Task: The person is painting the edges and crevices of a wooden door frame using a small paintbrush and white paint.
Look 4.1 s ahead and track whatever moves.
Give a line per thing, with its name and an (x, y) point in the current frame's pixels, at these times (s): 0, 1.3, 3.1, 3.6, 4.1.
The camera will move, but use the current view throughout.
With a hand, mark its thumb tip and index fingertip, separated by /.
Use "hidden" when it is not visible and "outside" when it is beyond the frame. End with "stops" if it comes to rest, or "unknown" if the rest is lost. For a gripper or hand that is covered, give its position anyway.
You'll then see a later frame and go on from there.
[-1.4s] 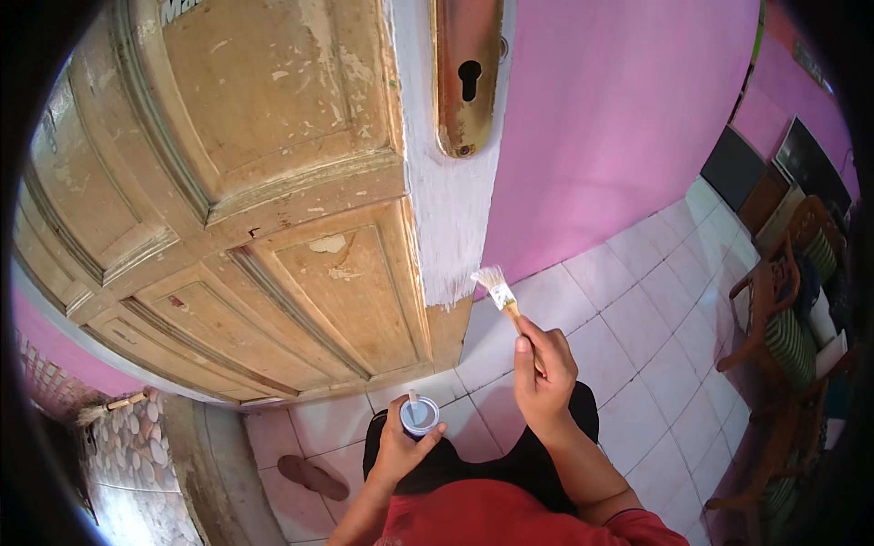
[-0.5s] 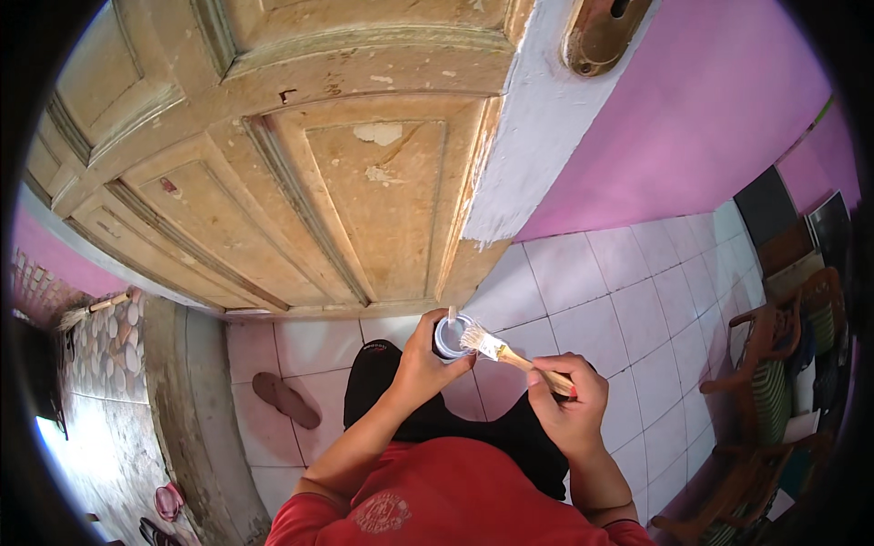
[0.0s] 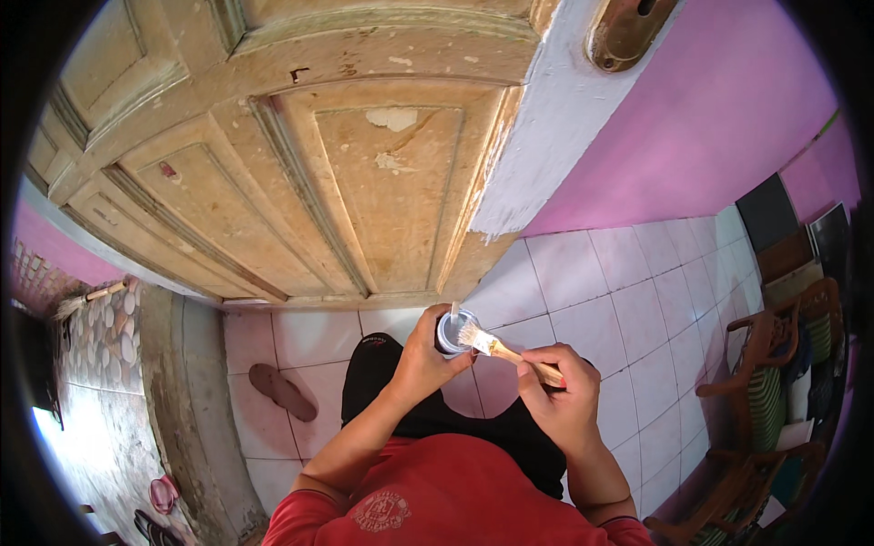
small wooden-handled paintbrush: (504, 352) (532, 315) (529, 286) (518, 299) (505, 297)
small paint can with stir stick: (456, 333) (462, 317) (411, 347) stops
left hand: (475, 353)/(451, 307) (488, 335)/(460, 294) (437, 362)/(406, 328) stops
right hand: (524, 366)/(532, 355) (565, 328)/(555, 334) (536, 313)/(543, 310) (521, 321)/(528, 318) (508, 321)/(515, 316)

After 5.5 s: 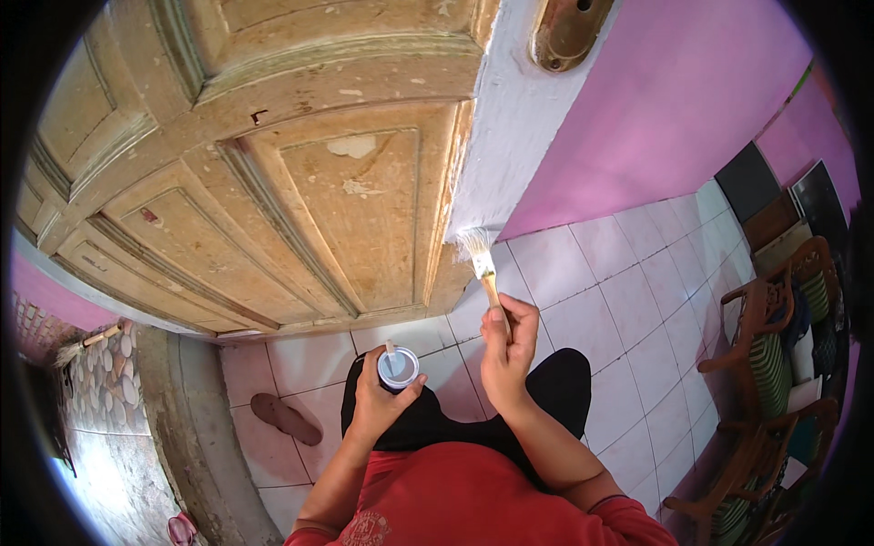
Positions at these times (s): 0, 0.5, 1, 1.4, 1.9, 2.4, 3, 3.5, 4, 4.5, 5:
small wooden-handled paintbrush: (489, 283) (482, 293) (477, 302) (474, 291) (491, 290) (535, 281) (493, 307) (515, 323) (505, 353) (475, 358) (489, 341)
small paint can with stir stick: (397, 369) (394, 371) (400, 367) (398, 358) (405, 341) (419, 344) (381, 336) (409, 342) (436, 338) stops
left hand: (424, 379)/(390, 348) (421, 381)/(387, 352) (427, 379)/(395, 349) (422, 371)/(391, 341) (426, 356)/(404, 326) (448, 359)/(416, 327) (405, 346)/(382, 323) (438, 356)/(403, 324) (462, 352)/(427, 314) (453, 357)/(421, 318) (460, 352)/(422, 315)
right hand: (494, 314)/(499, 299) (489, 321)/(493, 310) (486, 330)/(492, 319) (479, 322)/(487, 311) (503, 314)/(509, 302) (551, 303)/(539, 276) (509, 328)/(497, 314) (545, 347)/(537, 336) (538, 359)/(530, 351) (503, 359)/(495, 351) (525, 342)/(512, 341)

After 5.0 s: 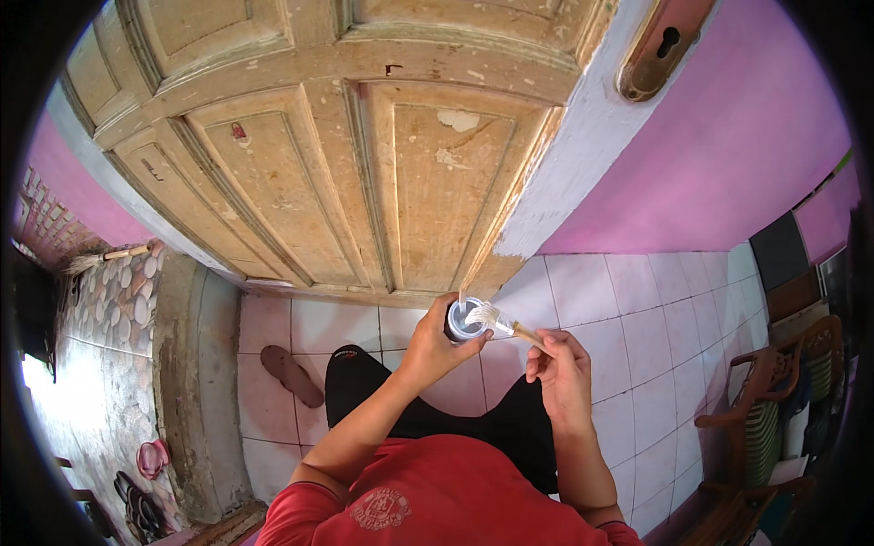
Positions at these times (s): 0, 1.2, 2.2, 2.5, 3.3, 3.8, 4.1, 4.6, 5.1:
small wooden-handled paintbrush: (519, 330) (519, 293) (520, 292) (504, 295) (510, 284) (503, 282) (499, 308) (514, 301) (515, 300)
small paint can with stir stick: (466, 319) (447, 321) (413, 351) (413, 352) (406, 360) stops
left hand: (489, 336)/(462, 294) (467, 335)/(444, 303) (435, 364)/(410, 334) (435, 366)/(408, 335) (429, 373)/(403, 342) stops
right hand: (551, 337)/(539, 334) (530, 313)/(523, 301) (527, 316)/(524, 299) (508, 314)/(505, 301) (513, 307)/(511, 292) (506, 303)/(503, 291) (503, 327)/(501, 316) (516, 322)/(515, 310) (519, 321)/(516, 309)

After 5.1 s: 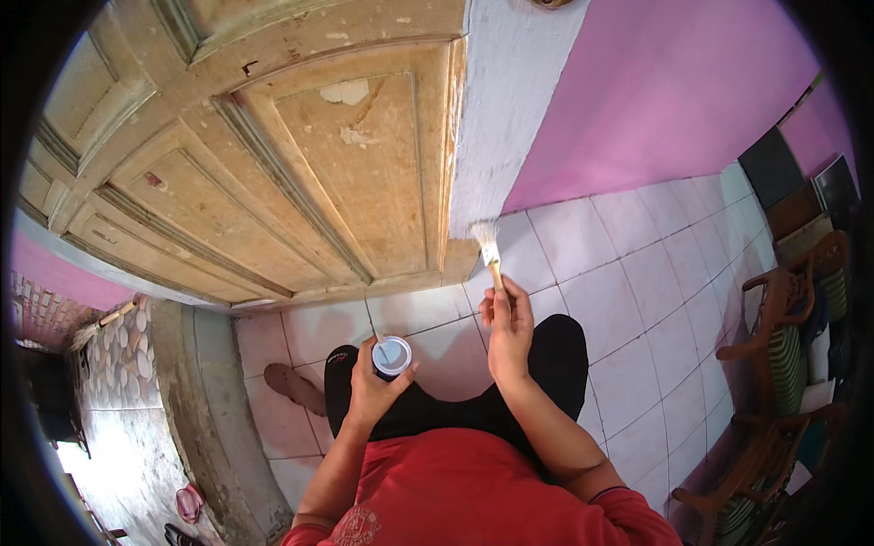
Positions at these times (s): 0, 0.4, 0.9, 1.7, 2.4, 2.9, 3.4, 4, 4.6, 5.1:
small wooden-handled paintbrush: (494, 269) (494, 252) (502, 254) (506, 282) (509, 270) (514, 268) (510, 261) (505, 248) (496, 266) (503, 268)
right hand: (502, 291)/(497, 279) (499, 277)/(497, 264) (508, 276)/(506, 262) (515, 297)/(510, 288) (520, 278)/(521, 270) (526, 278)/(527, 267) (521, 273)/(523, 263) (517, 264)/(520, 253) (510, 281)/(513, 268) (513, 282)/(516, 272)

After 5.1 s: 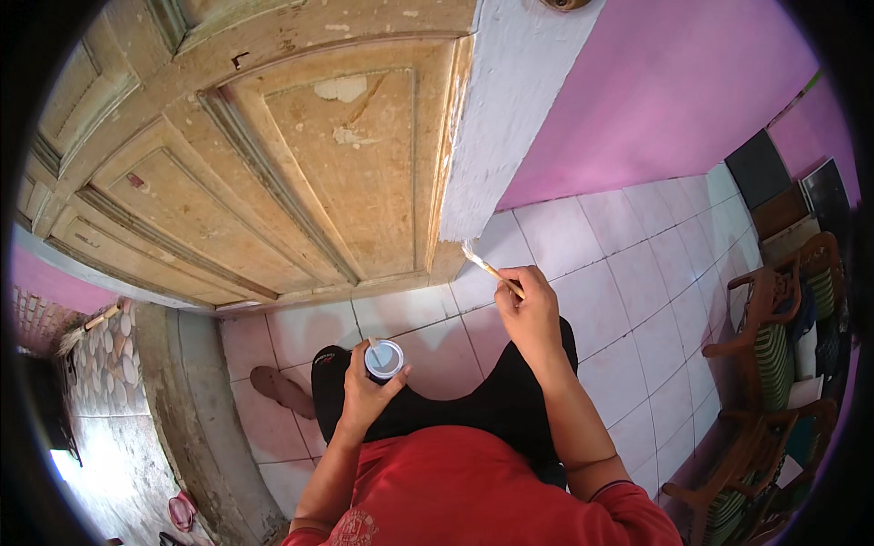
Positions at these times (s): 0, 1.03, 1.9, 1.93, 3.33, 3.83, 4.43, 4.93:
small wooden-handled paintbrush: (493, 270) (489, 277) (490, 278) (489, 281) (495, 262) (493, 264) (497, 297) (504, 334)
small paint can with stir stick: (382, 360) (388, 358) (381, 361) (383, 362) (384, 361) (382, 363) (392, 350) (409, 337)
left hand: (409, 369)/(380, 343) (413, 367)/(385, 341) (407, 372)/(379, 345) (408, 371)/(380, 344) (408, 370)/(382, 347) (407, 372)/(382, 349) (415, 361)/(382, 331) (430, 348)/(401, 314)
right hand: (503, 284)/(507, 274) (498, 286)/(501, 279) (501, 290)/(504, 281) (500, 290)/(503, 281) (501, 269)/(496, 276) (495, 274)/(494, 280) (511, 309)/(498, 309) (517, 349)/(510, 324)

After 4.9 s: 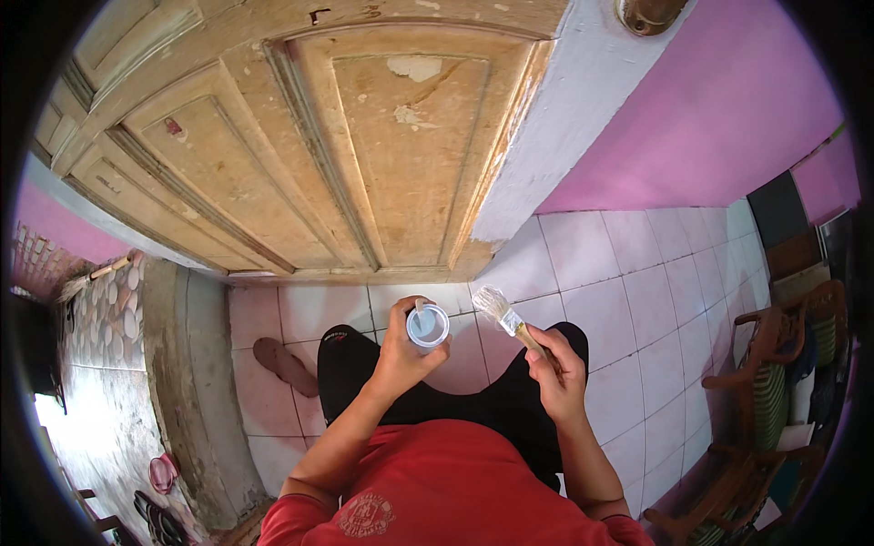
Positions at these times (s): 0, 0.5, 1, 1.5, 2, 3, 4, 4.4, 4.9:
small wooden-handled paintbrush: (523, 334) (505, 349) (490, 346) (484, 344) (504, 354) (500, 294) (497, 308) (507, 284) (513, 258)
small paint can with stir stick: (427, 326) (440, 323) (448, 324) (450, 328) (461, 333) (452, 300) (450, 304) (443, 298) (428, 306)
left hand: (446, 340)/(422, 302) (457, 341)/(434, 297) (465, 345)/(441, 299) (467, 348)/(444, 302) (476, 353)/(456, 309) (471, 320)/(451, 280) (464, 324)/(453, 288) (457, 318)/(444, 283) (442, 326)/(430, 289)
right hand: (534, 351)/(530, 325) (519, 366)/(523, 348) (513, 364)/(514, 344) (505, 360)/(505, 344) (525, 368)/(524, 356) (519, 303)/(522, 291) (517, 308)/(509, 313) (525, 289)/(517, 292) (521, 276)/(524, 267)

